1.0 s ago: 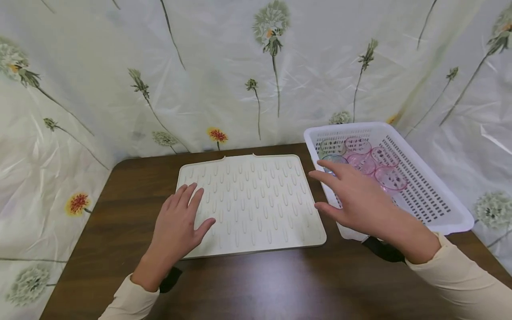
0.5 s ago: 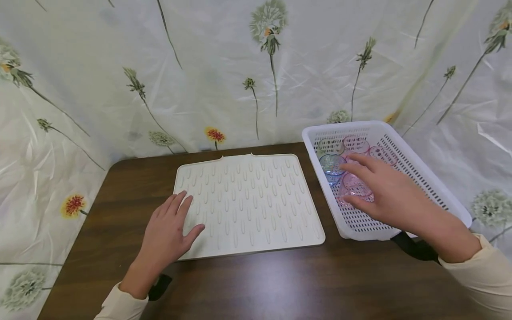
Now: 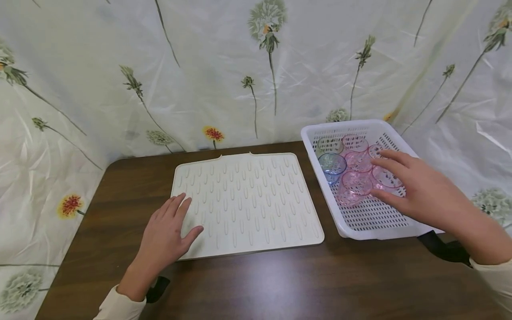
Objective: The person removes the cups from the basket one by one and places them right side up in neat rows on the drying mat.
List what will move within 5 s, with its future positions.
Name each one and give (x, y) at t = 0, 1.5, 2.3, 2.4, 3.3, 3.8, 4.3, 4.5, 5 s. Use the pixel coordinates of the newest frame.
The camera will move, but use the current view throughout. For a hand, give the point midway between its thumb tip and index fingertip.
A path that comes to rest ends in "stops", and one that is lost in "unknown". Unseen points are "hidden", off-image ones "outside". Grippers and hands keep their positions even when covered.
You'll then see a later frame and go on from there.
left hand: (208, 211) (196, 234) (189, 239) (190, 239) stops
right hand: (377, 179) (430, 184) (413, 170) (411, 170) (396, 171) (391, 175) (384, 176) stops

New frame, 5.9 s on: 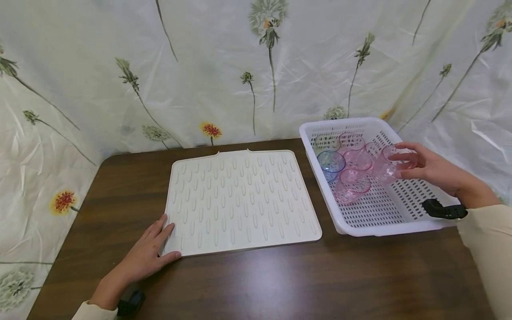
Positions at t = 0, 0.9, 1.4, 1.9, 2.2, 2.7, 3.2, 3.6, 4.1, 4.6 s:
pink translucent cup: (392, 164) (393, 152) (373, 136) (341, 122) (323, 117) (287, 118) (252, 127) (226, 140) (206, 151) (198, 157)
right hand: (397, 160) (401, 148) (380, 131) (347, 117) (330, 112) (296, 115) (263, 124) (238, 138) (219, 148) (210, 154)

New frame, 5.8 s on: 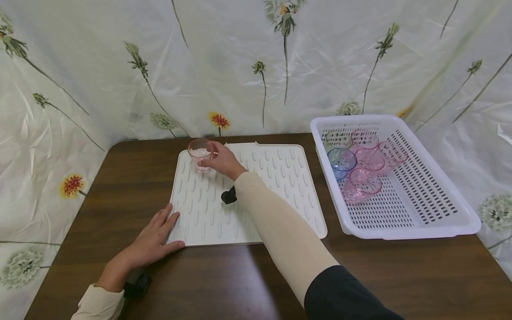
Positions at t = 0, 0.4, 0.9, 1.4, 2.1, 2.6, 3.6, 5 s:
right hand: (215, 153) (214, 153) (220, 131) (270, 107) (372, 101) (428, 111) (386, 177) (360, 191)

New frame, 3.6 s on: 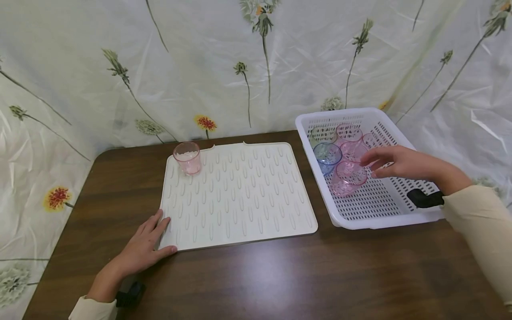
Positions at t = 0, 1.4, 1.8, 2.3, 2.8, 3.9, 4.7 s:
pink translucent cup: (348, 179) (341, 182) (353, 176) (360, 158) (340, 132) (262, 125) (234, 140)
right hand: (369, 169) (346, 184) (357, 177) (365, 159) (345, 131) (271, 125) (244, 139)

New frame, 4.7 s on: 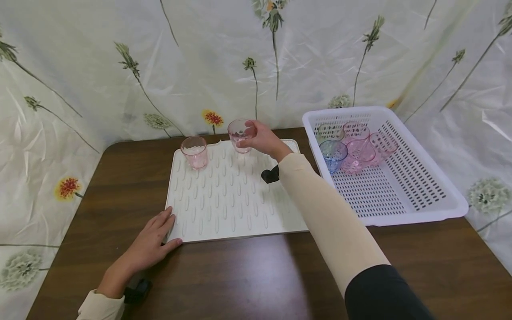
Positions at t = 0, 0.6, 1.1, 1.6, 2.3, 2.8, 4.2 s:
pink translucent cup: (242, 136) (223, 150) stops
right hand: (251, 135) (233, 149) (233, 151) (238, 151) (263, 134) (305, 142) (372, 147)

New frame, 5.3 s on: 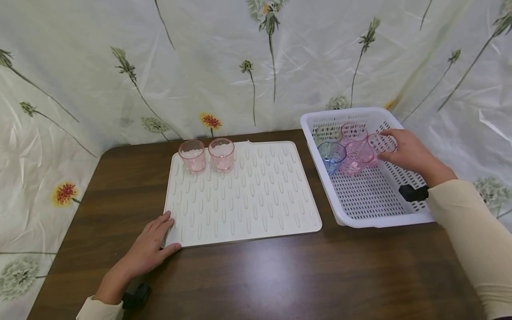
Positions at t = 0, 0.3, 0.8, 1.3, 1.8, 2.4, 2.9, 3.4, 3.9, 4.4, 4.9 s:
pink translucent cup: (381, 148) (376, 147) (372, 156) (370, 153) (370, 152) (376, 145) (384, 127) (376, 120) (341, 108) (290, 124) (269, 129)
right hand: (385, 145) (381, 144) (383, 150) (375, 152) (376, 153) (385, 142) (394, 122) (386, 115) (353, 108) (301, 122) (279, 126)

